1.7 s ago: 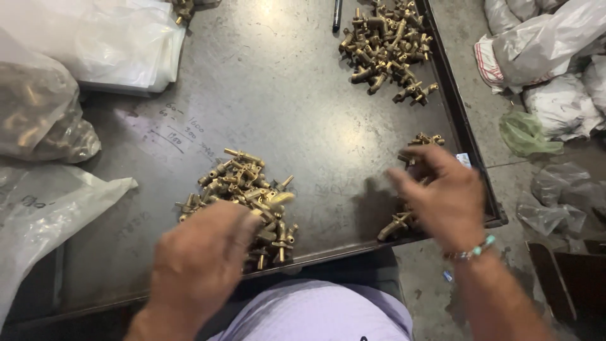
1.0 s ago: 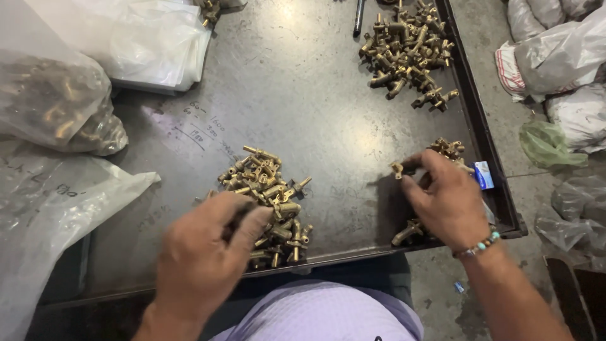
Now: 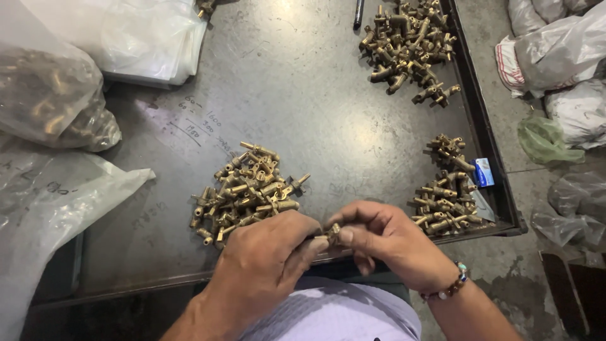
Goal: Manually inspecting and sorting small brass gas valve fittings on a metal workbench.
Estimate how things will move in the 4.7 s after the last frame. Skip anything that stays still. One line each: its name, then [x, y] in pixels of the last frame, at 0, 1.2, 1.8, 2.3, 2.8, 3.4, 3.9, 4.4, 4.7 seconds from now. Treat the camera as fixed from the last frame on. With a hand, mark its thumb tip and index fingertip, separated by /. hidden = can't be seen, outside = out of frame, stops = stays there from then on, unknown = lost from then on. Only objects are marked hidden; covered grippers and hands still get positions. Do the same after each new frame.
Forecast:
brass valve fitting: [332, 235] [325, 239] [342, 248] [343, 254] [323, 231] [343, 216] stops
brass valve fitting: hidden hidden hidden hidden hidden [465, 165] [435, 163] [354, 216] [344, 215]
left hand: [321, 247]/[314, 237] [317, 252]/[313, 254] [318, 254]/[313, 271] [320, 250]/[313, 244] [315, 239]/[310, 223] [310, 250]/[338, 226] [350, 245]/[331, 234] [343, 226]/[334, 215] [336, 221]/[329, 210]
right hand: [344, 232]/[332, 229] [334, 241]/[324, 241] [339, 259]/[334, 230] [337, 225]/[337, 216] [320, 248]/[340, 230] [456, 161]/[466, 148] [444, 172]/[446, 163] [365, 222]/[362, 212] [364, 210]/[349, 209]

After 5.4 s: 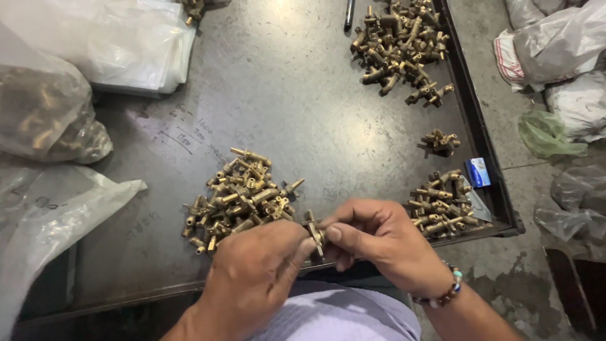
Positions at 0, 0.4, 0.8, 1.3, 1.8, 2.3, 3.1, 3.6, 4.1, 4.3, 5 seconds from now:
brass valve fitting: [316, 235] [315, 232] [315, 231] [292, 215] hidden hidden hidden hidden hidden hidden hidden
brass valve fitting: hidden hidden hidden hidden [399, 155] [335, 216] [318, 238] [313, 237] [307, 234] [303, 237] [268, 214]
left hand: [308, 242]/[293, 249] [296, 231]/[303, 260] [308, 244]/[300, 246] [276, 232]/[268, 224] [229, 206]/[215, 206] [315, 229]/[303, 202] [309, 246]/[293, 252] [296, 239]/[296, 264] [297, 246]/[292, 244] [296, 252]/[290, 240] [255, 221]/[240, 218]
right hand: [337, 229]/[328, 231] [330, 239]/[323, 215] [330, 228]/[329, 229] [427, 160]/[443, 144] [409, 167]/[419, 155] [352, 224]/[348, 209] [337, 241]/[324, 242] [327, 248]/[322, 224] [321, 231]/[317, 236] [321, 223]/[323, 245] [363, 172]/[382, 165]

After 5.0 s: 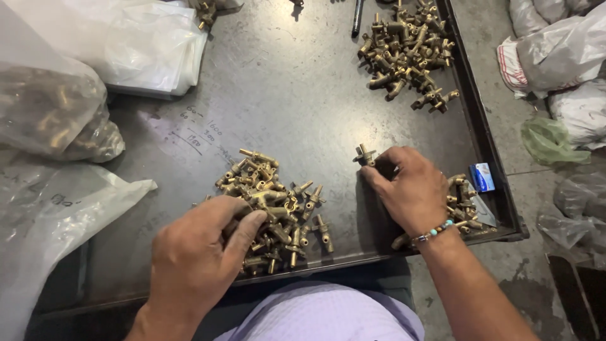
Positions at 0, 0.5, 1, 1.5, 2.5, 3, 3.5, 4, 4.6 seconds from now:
brass valve fitting: [366, 158] [335, 244] [325, 240] [324, 242] [324, 248] [319, 247] [264, 197] hidden hidden
brass valve fitting: hidden hidden hidden hidden hidden hidden [452, 182] [396, 200] [331, 244]
left hand: [259, 217]/[244, 214] [316, 248]/[313, 228] [316, 253]/[293, 254] [319, 253]/[303, 259] [309, 256]/[306, 262] [305, 262]/[299, 255] [254, 211]/[244, 209] [280, 220]/[267, 210] [319, 258]/[308, 248]
right hand: [364, 172]/[384, 165] [348, 242]/[340, 242] [342, 231]/[335, 240] [337, 239]/[331, 240] [334, 257]/[327, 230] [339, 238]/[342, 261] [457, 185]/[450, 168] [400, 211]/[394, 195] [347, 230]/[336, 233]

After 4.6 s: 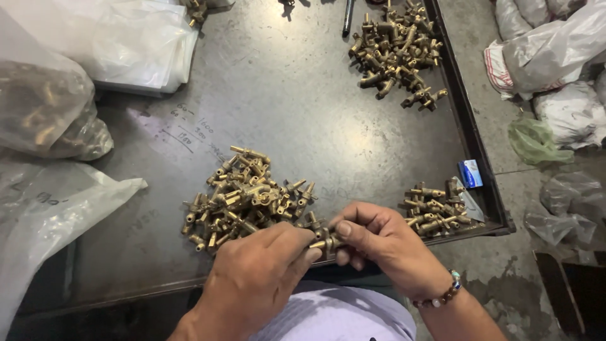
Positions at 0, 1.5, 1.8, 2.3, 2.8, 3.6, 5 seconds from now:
brass valve fitting: [328, 242] [320, 238] [314, 243] [270, 227] hidden hidden hidden
brass valve fitting: hidden hidden hidden [433, 191] [421, 180] [331, 242] [324, 250]
left hand: [316, 255]/[305, 244] [305, 250]/[300, 248] [308, 257]/[298, 249] [254, 224]/[244, 222] [246, 221]/[231, 223] [330, 263]/[320, 247] [315, 262]/[311, 245]
right hand: [344, 227]/[332, 231] [328, 240]/[328, 243] [332, 229]/[345, 256] [432, 194]/[430, 183] [432, 188]/[439, 182] [355, 231]/[338, 234] [339, 239]/[339, 259]

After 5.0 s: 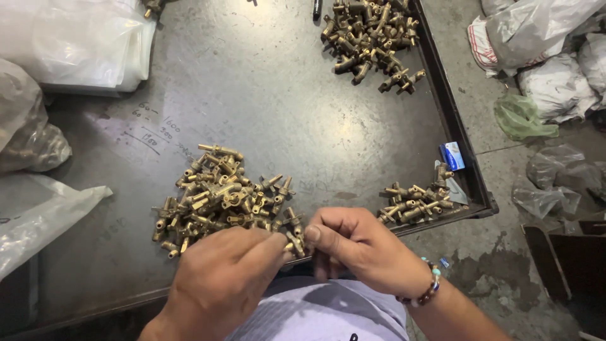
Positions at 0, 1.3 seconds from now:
brass valve fitting: [294, 244] [241, 204]
left hand: [284, 257]/[279, 240] [222, 209]/[202, 195]
right hand: [311, 231]/[313, 252] [333, 196]/[336, 194]

